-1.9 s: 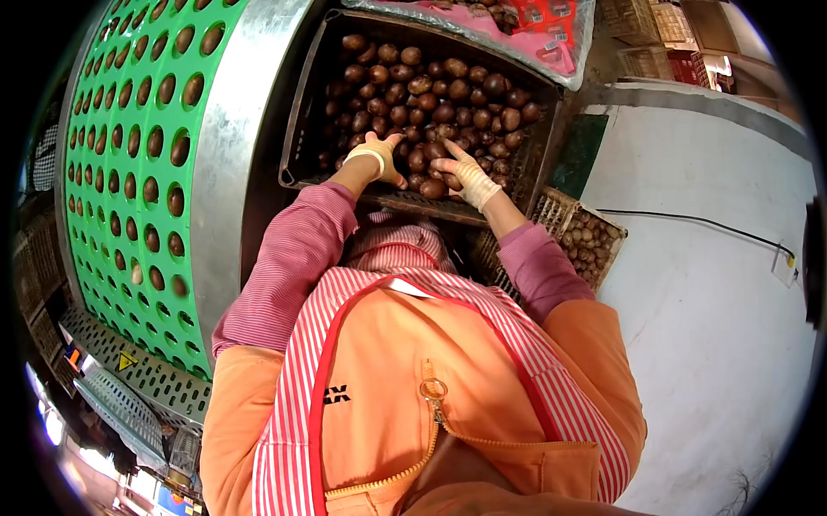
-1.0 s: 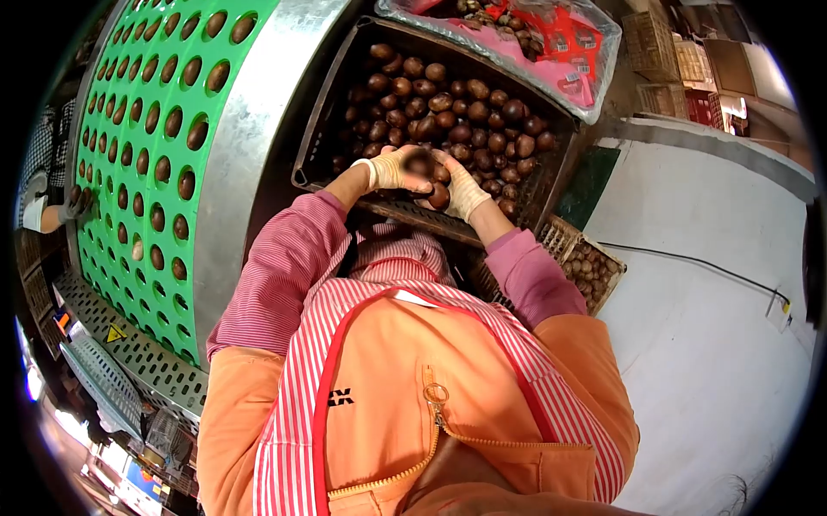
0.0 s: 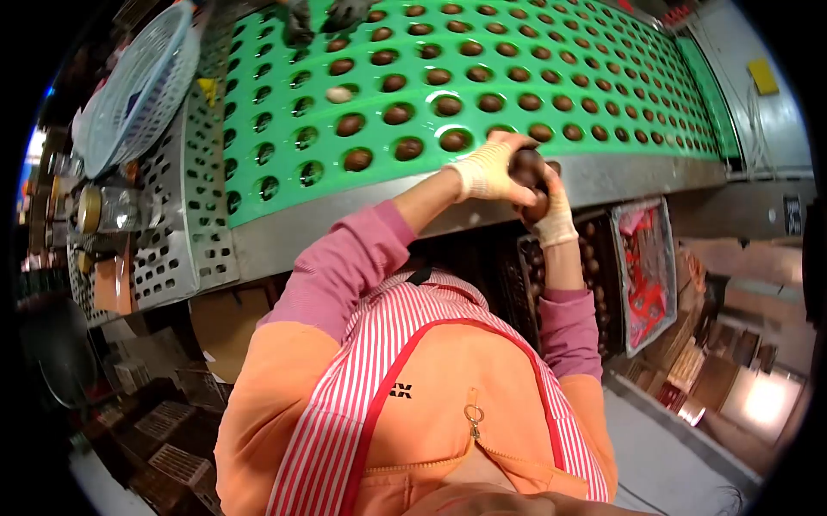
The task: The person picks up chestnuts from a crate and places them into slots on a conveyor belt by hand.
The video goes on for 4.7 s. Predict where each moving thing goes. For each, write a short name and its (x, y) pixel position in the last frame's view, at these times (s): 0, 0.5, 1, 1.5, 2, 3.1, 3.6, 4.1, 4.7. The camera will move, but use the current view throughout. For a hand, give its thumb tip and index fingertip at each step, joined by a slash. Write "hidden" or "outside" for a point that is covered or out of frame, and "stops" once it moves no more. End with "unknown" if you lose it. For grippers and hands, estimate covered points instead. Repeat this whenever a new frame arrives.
handful of brown chestnuts: (530, 178) (265, 144) (274, 134) (259, 113) hidden hidden hidden hidden hidden
left hand: (529, 202)/(530, 144) (275, 161)/(261, 140) (274, 134)/(258, 121) (247, 101)/(243, 103) (292, 176)/(299, 154) (274, 191)/(270, 174) (329, 179)/(320, 153) (477, 219)/(481, 195) (582, 265)/(603, 253)
right hand: (547, 165)/(523, 161) (263, 149)/(270, 128) (295, 86)/(295, 68) (266, 101)/(264, 86) (359, 120)/(354, 102) (440, 159)/(451, 139) (551, 239)/(567, 228) (609, 313)/(606, 325) (610, 301)/(601, 310)

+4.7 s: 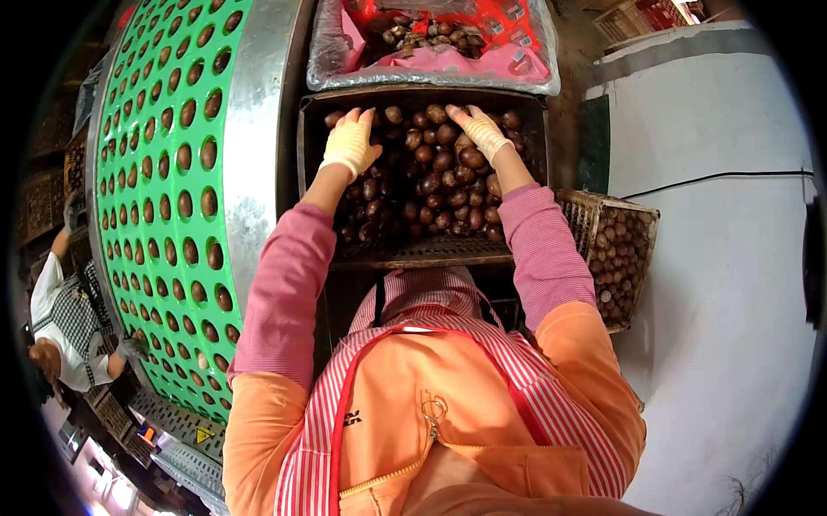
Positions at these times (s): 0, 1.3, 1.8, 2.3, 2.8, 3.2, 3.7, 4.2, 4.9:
handful of brown chestnuts: (420, 135) (419, 142) (412, 137) (404, 169) (365, 254) (271, 295) (204, 334) (173, 319) (184, 315)
left hand: (376, 149)/(369, 109) (416, 160)/(402, 109) (418, 141)/(406, 106) (411, 192)/(399, 145) (386, 281)/(343, 230) (291, 314)/(252, 273) (212, 339)/(197, 332) (167, 319)/(167, 314) (182, 320)/(176, 316)
right hand: (448, 107)/(469, 107) (431, 111)/(422, 120) (420, 104)/(409, 119) (416, 144)/(400, 152) (355, 229)/(345, 238) (247, 279)/(257, 278) (191, 324)/(187, 304) (166, 289)/(154, 273) (181, 287)/(175, 272)

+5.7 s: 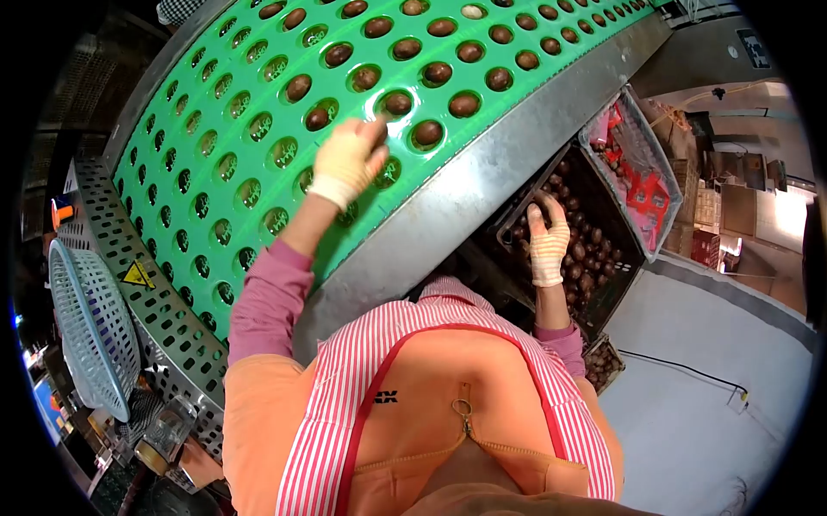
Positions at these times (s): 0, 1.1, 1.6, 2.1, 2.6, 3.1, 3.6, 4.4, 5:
handful of brown chestnuts: hidden hidden (567, 249) (566, 252) (567, 259) (582, 247) (389, 211) (260, 181) (287, 183)
left hand: (383, 153)/(384, 122) (420, 94)/(396, 82) (551, 259)/(567, 223) (551, 266)/(564, 229) (563, 277)/(566, 236) (591, 265)/(588, 229) (415, 234)/(391, 181) (270, 196)/(255, 169) (291, 173)/(276, 163)
right hand: (533, 207)/(537, 196) (612, 275)/(613, 270) (570, 267)/(586, 237) (579, 248)/(575, 238) (586, 242)/(571, 234) (602, 237)/(582, 228) (396, 200)/(383, 177) (285, 149)/(277, 117) (298, 91)/(309, 84)

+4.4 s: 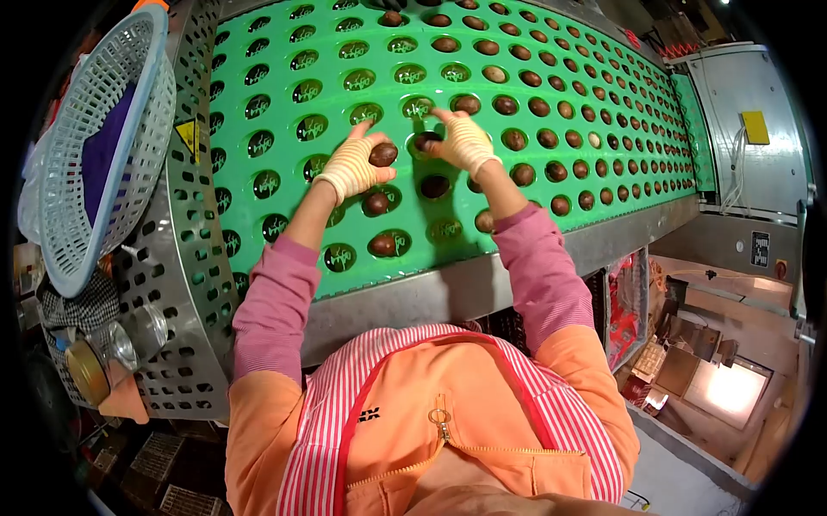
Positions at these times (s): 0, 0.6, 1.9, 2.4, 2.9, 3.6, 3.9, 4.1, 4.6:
handful of brown chestnuts: (385, 155) (428, 179) hidden hidden hidden hidden hidden hidden hidden
left hand: (391, 175)/(389, 142) (439, 174)/(426, 155) (414, 151)/(419, 133) (353, 107)/(347, 92) (566, 290)/(570, 279) (525, 342)/(538, 313) (525, 341)/(534, 311) (526, 343)/(532, 312) (541, 363)/(546, 327)
right hand: (427, 147)/(433, 116) (478, 116)/(478, 114) (559, 326)/(558, 318) (574, 383)/(575, 381) (549, 348)/(549, 345) (547, 341)/(536, 334) (558, 342)/(540, 338) (555, 341)/(533, 340) (555, 338)/(535, 330)

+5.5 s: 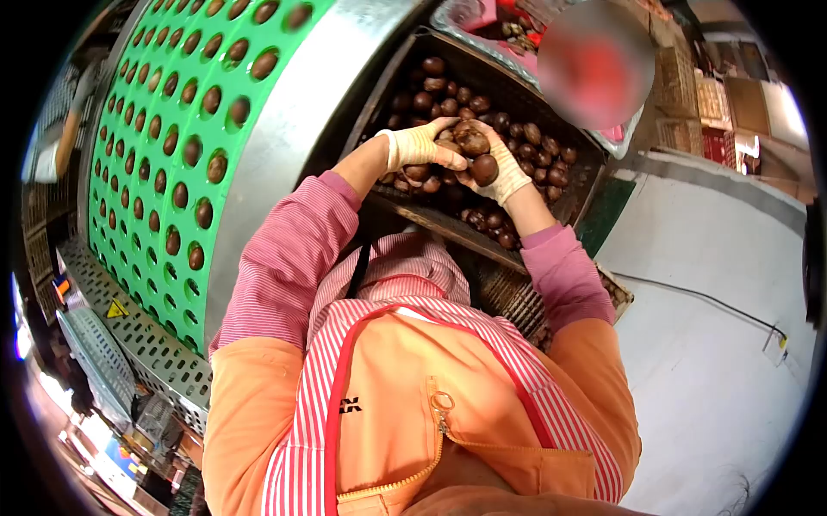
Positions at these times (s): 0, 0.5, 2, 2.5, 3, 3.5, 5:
handful of brown chestnuts: (457, 150) (223, 154) (137, 283) (151, 297) (164, 297) (167, 306) (148, 287)
left hand: (463, 168)/(457, 122) (193, 194)/(196, 140) (130, 266)/(124, 267) (156, 273)/(143, 271) (171, 296)/(164, 293) (175, 316)/(168, 305) (148, 288)/(141, 282)
right hand: (478, 119)/(453, 128) (203, 116)/(215, 126) (129, 241)/(125, 235) (150, 222)/(149, 213) (181, 213)/(178, 204) (203, 218)/(197, 211) (213, 230)/(193, 219)

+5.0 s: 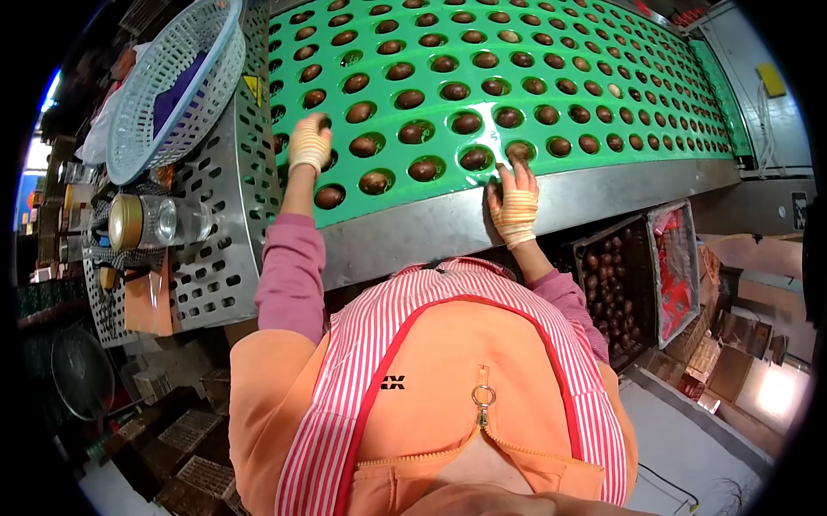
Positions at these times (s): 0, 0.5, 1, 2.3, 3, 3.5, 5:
left hand: (327, 128)/(325, 114) (336, 100)/(327, 85) (380, 87)/(357, 63) (621, 249)/(628, 231) (608, 275)/(624, 255) (599, 277)/(617, 269) (618, 305)/(618, 284)
right hand: (492, 187)/(500, 165) (493, 183)/(502, 163) (510, 188)/(524, 171) (634, 320)/(639, 332) (634, 308)/(620, 311) (622, 306)/(609, 304) (622, 296)/(600, 289)

